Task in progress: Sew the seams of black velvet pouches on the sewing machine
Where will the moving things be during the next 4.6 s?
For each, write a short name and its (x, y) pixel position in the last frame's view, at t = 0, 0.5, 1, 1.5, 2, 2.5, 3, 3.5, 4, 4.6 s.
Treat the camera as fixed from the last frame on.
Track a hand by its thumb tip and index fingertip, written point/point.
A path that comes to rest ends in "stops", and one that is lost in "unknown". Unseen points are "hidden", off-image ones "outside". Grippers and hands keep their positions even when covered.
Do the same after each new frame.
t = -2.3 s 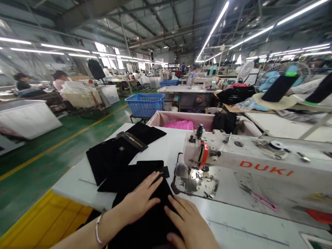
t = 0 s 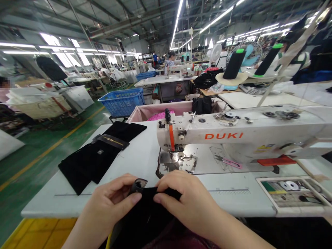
black velvet pouch with leather zipper strip: (143, 218) (147, 218) (148, 219) (148, 216) (148, 216) (148, 218) (125, 216) (142, 205) (139, 191) (146, 181)
left hand: (141, 193)/(143, 184) (143, 194)/(142, 187) (143, 193)/(142, 190) (142, 199)/(141, 197) (142, 199)/(141, 197) (143, 194)/(142, 186) (139, 189)/(140, 181) (158, 167)/(157, 165) (162, 156)/(161, 153) (167, 163)/(172, 162)
right hand: (156, 198)/(158, 199) (159, 198)/(165, 199) (157, 199)/(163, 188) (157, 201)/(162, 191) (159, 201)/(163, 196) (161, 196)/(165, 200) (150, 213)/(149, 217) (167, 190)/(157, 186) (164, 176)/(160, 174) (175, 176)/(171, 171)

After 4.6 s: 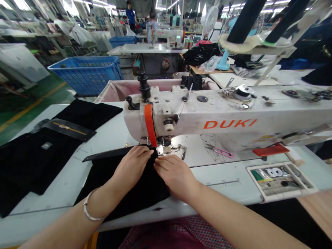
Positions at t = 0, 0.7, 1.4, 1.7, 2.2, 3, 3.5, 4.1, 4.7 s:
black velvet pouch with leather zipper strip: (119, 183) (120, 174) (119, 175) (119, 171) (120, 171) (120, 170) (121, 171) (120, 169) (120, 162)
left hand: (148, 156)/(155, 153) (148, 154)/(155, 151) (149, 154)/(156, 150) (152, 204)/(159, 171) (128, 174)/(134, 164) (128, 173)/(133, 166) (137, 183)/(152, 173) (141, 182)/(152, 182) (146, 176)/(157, 172)
right hand: (158, 171)/(153, 166) (156, 169)/(152, 164) (156, 172)/(150, 166) (179, 173)/(163, 165) (160, 185)/(168, 183) (158, 206)/(161, 196) (161, 202)/(161, 204) (159, 198)/(156, 200) (158, 191)/(156, 192)

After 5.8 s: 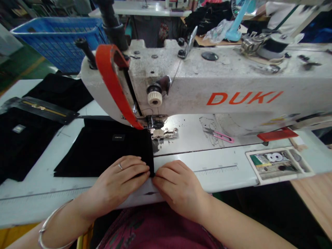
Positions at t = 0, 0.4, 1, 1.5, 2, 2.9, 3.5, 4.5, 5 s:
black velvet pouch with leather zipper strip: (108, 149) (106, 149) (103, 126) (102, 116) (101, 116) hidden (114, 192) (116, 190) (117, 185)
left hand: (139, 179)/(151, 177) (139, 177)/(151, 175) (141, 150)/(149, 150) (143, 133)/(148, 133) (142, 133)/(146, 133) unknown
right hand: (157, 184)/(152, 184) (157, 183)/(151, 180) (153, 162)/(148, 155) (154, 150)/(149, 145) (154, 148)/(149, 146) (165, 137)/(163, 139) (155, 156)/(145, 150) (149, 159)/(148, 154) (152, 159)/(151, 154)

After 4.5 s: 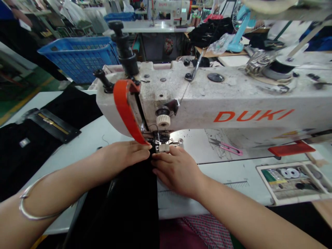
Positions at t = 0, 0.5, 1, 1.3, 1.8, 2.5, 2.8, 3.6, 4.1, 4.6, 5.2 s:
black velvet pouch with leather zipper strip: (120, 204) (121, 198) (124, 192) (123, 193) (123, 192) (123, 200) (125, 196) (125, 193) (125, 193) (124, 192) (124, 195)
left hand: (140, 155)/(150, 160) (145, 157)/(160, 153) unknown
right hand: (154, 171)/(152, 166) (157, 171)/(156, 165) (152, 234)/(146, 220) (165, 245)/(158, 241) (161, 241)/(153, 236) outside outside outside outside outside (169, 243)/(162, 243)

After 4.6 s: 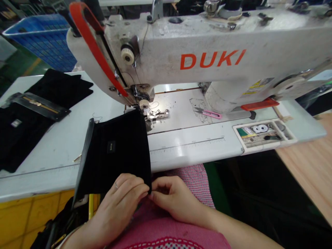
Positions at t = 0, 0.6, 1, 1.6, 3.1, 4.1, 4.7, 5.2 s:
black velvet pouch with leather zipper strip: (117, 153) (117, 155) (114, 155) (116, 155) (111, 110) (102, 97) (105, 155) (108, 156)
right hand: (151, 198)/(152, 203) (158, 185)/(152, 185) (150, 191)/(144, 188) (148, 185)/(146, 188) (148, 140)/(142, 134) (150, 126)/(146, 127) (157, 119)/(156, 120) (151, 133)/(145, 133)

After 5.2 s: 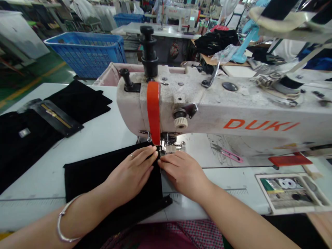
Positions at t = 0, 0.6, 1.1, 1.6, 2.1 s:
black velvet pouch with leather zipper strip: (114, 194) (115, 190) (115, 184) (115, 179) (118, 176)
left hand: (152, 166)/(159, 155) (137, 178)/(154, 171) (150, 187)/(161, 177) (157, 200)/(161, 178) (156, 195)/(163, 183)
right hand: (165, 168)/(158, 165) (166, 190)/(167, 194) (168, 195)/(173, 200) (172, 188)/(178, 196) (169, 174)/(158, 172)

